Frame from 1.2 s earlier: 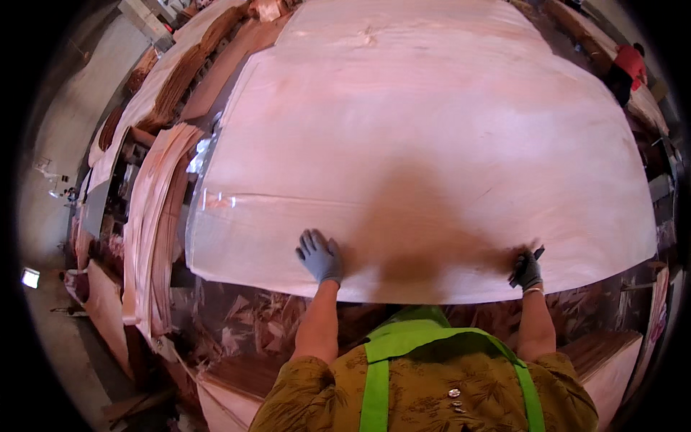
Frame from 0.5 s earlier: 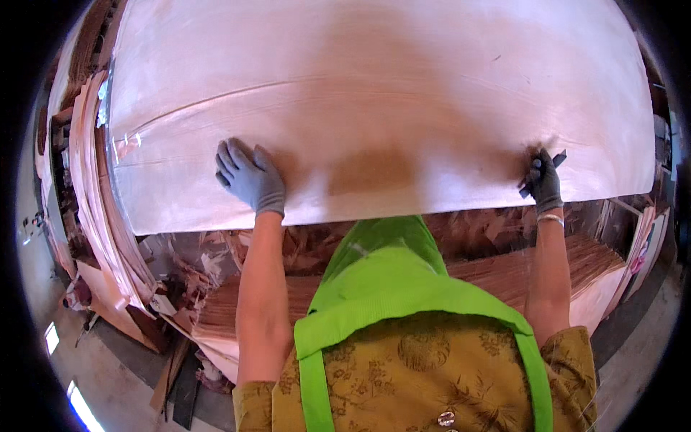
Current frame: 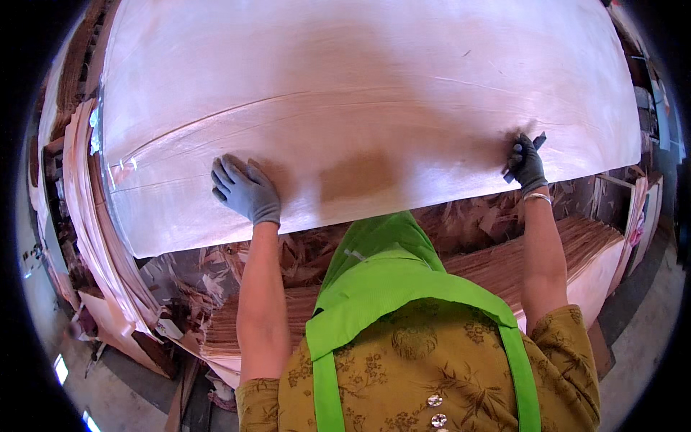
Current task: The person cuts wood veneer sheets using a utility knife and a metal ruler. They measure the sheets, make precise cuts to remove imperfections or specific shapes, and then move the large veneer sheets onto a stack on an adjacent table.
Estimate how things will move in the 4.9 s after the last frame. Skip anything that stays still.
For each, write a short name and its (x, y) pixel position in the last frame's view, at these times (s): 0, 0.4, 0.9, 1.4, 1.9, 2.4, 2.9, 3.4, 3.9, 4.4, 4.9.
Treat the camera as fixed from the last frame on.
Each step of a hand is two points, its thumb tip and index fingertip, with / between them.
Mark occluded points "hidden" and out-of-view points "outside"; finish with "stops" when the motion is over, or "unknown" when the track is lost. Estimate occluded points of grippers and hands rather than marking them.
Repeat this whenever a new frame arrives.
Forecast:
large pale wood veneer sheet: (362, 92) (362, 92) (362, 92) (362, 92) (417, 26) (366, 23) (375, 35) (381, 49) (404, 85) (393, 63) (378, 66)
black utility knife: (526, 157) (524, 159) (522, 157) (519, 157) hidden hidden hidden hidden (515, 205) (512, 182) (514, 199)
left hand: (250, 162)/(225, 156) (249, 163)/(224, 157) (245, 162)/(223, 157) (239, 167)/(220, 159) (227, 235)/(241, 223) (241, 225)/(243, 224) (232, 234)/(237, 239) (264, 274)/(269, 272) (249, 227)/(253, 224) (248, 208)/(257, 214) (275, 238)/(277, 240)
right hand: (521, 134)/(522, 141) (520, 134)/(522, 144) (516, 130)/(518, 141) (518, 138)/(512, 146) (526, 180)/(512, 172) (533, 170)/(531, 173) (550, 177)/(545, 183) (524, 228)/(519, 234) (529, 204)/(522, 205) (511, 170)/(516, 166) (521, 183)/(515, 186)

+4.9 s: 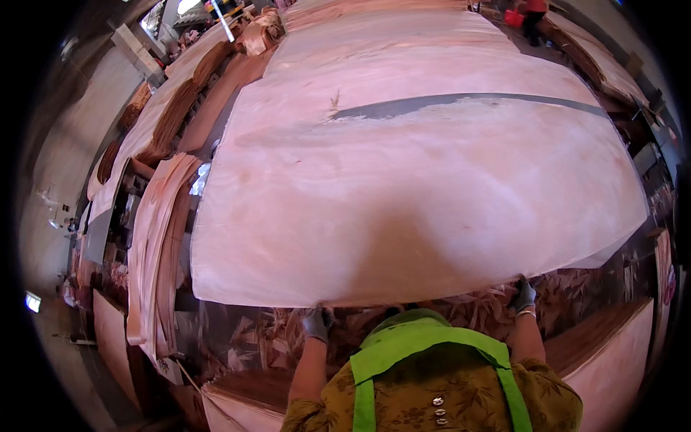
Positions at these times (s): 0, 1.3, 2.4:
large pale wood veneer sheet: (416, 200) (327, 186) (327, 186)
black utility knife: (520, 291) (332, 249) (217, 233)
left hand: (322, 303)/(323, 305) (279, 297)/(268, 286) (146, 337)/(152, 335)
right hand: (525, 275)/(520, 279) (320, 244)/(322, 247) (212, 225)/(213, 230)

